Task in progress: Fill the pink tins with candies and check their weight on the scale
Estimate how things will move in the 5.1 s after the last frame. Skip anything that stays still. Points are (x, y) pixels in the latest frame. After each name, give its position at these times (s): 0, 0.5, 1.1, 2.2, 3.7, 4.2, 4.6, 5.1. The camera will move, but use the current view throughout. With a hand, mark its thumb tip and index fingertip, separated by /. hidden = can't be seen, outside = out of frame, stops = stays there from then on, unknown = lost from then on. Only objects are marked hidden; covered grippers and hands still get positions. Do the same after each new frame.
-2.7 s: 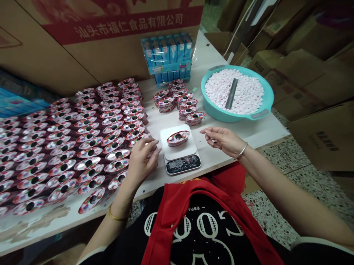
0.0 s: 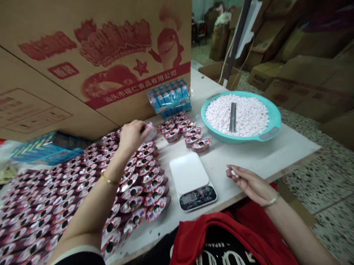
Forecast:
pink oval tin: (149, 132) (189, 171) (189, 170) (189, 170) (189, 170) (189, 171) (178, 142) (177, 144)
left hand: (151, 127)/(147, 128) (191, 171)/(186, 161) (185, 234)/(186, 225) (171, 187)/(174, 177) (169, 172)/(172, 168) (191, 175)/(187, 158) (179, 145)/(179, 137) (162, 216)/(159, 212)
right hand: (231, 171)/(230, 169) (238, 193)/(234, 188) (217, 198)/(221, 193) (203, 162)/(204, 162) (232, 170)/(232, 170) stops

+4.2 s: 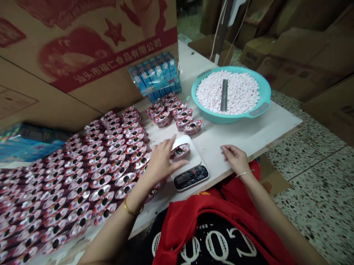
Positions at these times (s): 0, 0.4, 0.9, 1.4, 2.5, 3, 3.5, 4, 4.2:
pink oval tin: (180, 152) (168, 125) stops
pink oval tin: hidden (153, 189) (155, 188) (174, 156) (181, 150) (183, 151) (189, 154) (184, 153) (181, 151)
left hand: (182, 155)/(178, 139) (169, 127)/(168, 119) (156, 195)/(153, 192) (174, 166)/(172, 165) (154, 140)/(157, 139) (184, 160)/(186, 156) (184, 159)/(185, 151) (180, 161)/(183, 153) (176, 158)/(178, 150)
right hand: (222, 146)/(222, 148) (221, 146)/(221, 148) (220, 147)/(221, 148) (220, 148)/(220, 149) (221, 146)/(221, 148) (212, 151)/(204, 156) (200, 154)/(196, 157) (194, 155)/(191, 152) (191, 155)/(189, 153)

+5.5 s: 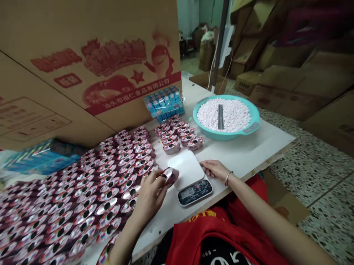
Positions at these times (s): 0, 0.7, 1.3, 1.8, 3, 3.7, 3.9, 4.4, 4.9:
pink oval tin: (168, 177) (182, 177) stops
left hand: (167, 183)/(167, 184) (175, 192)/(178, 184) (175, 202)/(173, 190) (171, 196)/(172, 187) (168, 195)/(169, 189) (172, 201)/(173, 195) (171, 201)/(174, 196) (172, 201)/(174, 196) (172, 198)/(171, 187)
right hand: (200, 162)/(201, 165) (203, 167)/(203, 170) (207, 174)/(206, 173) (180, 172)/(177, 169) (228, 108)/(230, 111) (183, 175)/(180, 176) (183, 175)/(178, 173) (193, 157)/(192, 159) (183, 170)/(183, 167)

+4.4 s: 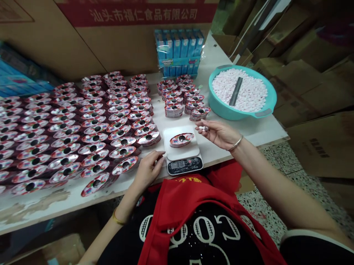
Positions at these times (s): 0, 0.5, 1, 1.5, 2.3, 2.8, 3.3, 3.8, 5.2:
pink oval tin: (181, 140) (181, 140) (179, 114) (176, 116) stops
pink oval tin: (149, 138) (149, 138) (149, 138) (149, 137) (180, 138) stops
left hand: (164, 158)/(166, 154) (166, 155)/(167, 145) (179, 118)/(180, 112) (154, 139)/(149, 138) (177, 140)/(175, 129) (152, 149)/(151, 146) (155, 152)/(154, 149) (156, 153)/(155, 150) (170, 151)/(171, 139)
right hand: (200, 121)/(199, 123) (190, 129)/(188, 128) (218, 136)/(217, 133) (210, 145)/(209, 142) (211, 151)/(207, 149) (195, 140)/(195, 140) (184, 136)/(181, 137) (182, 133)/(181, 135) (244, 85)/(245, 81)

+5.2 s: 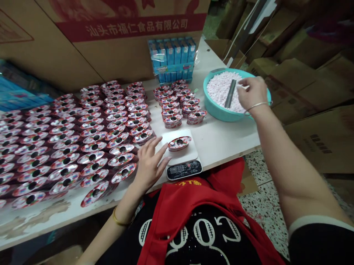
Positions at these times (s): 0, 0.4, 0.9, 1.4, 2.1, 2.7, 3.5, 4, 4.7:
pink oval tin: (179, 144) (179, 144) (179, 144) (179, 144) (179, 144) (200, 130) (200, 121) stops
pink oval tin: hidden hidden hidden hidden hidden hidden (155, 133) (180, 142) (180, 142)
left hand: (168, 157)/(168, 145) (176, 152)/(177, 142) (158, 158)/(159, 152) (156, 161)/(158, 155) (163, 156)/(163, 151) (203, 133)/(202, 124) (158, 139)/(156, 140) (167, 142)/(168, 134) (146, 142)/(145, 146)
right hand: (237, 88)/(238, 84) (232, 101)/(241, 99) (218, 103)/(216, 100) (183, 140)/(177, 140) (210, 135)/(210, 134) (221, 132)/(219, 134) (207, 146)/(207, 145) (211, 150)/(212, 153) (207, 152)/(207, 156)

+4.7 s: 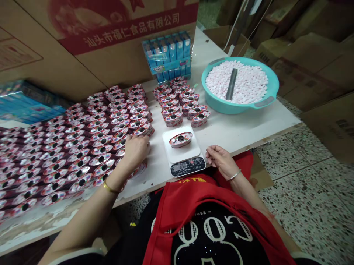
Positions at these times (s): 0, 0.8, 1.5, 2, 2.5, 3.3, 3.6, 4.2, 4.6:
left hand: (148, 142)/(148, 145) (179, 148)/(182, 137) (158, 147)/(160, 141) (155, 154)/(158, 150) (157, 156)/(160, 154) (165, 149)/(165, 143) (184, 149)/(175, 127) (178, 144)/(180, 139) (178, 146)/(181, 141)
right hand: (207, 147)/(209, 151) (192, 126)/(187, 123) (241, 86)/(236, 85) (190, 123)/(187, 125) (179, 136)/(176, 139) (213, 138)/(213, 136) (210, 141)/(208, 143) (194, 139)/(192, 140) (193, 141)/(192, 142)

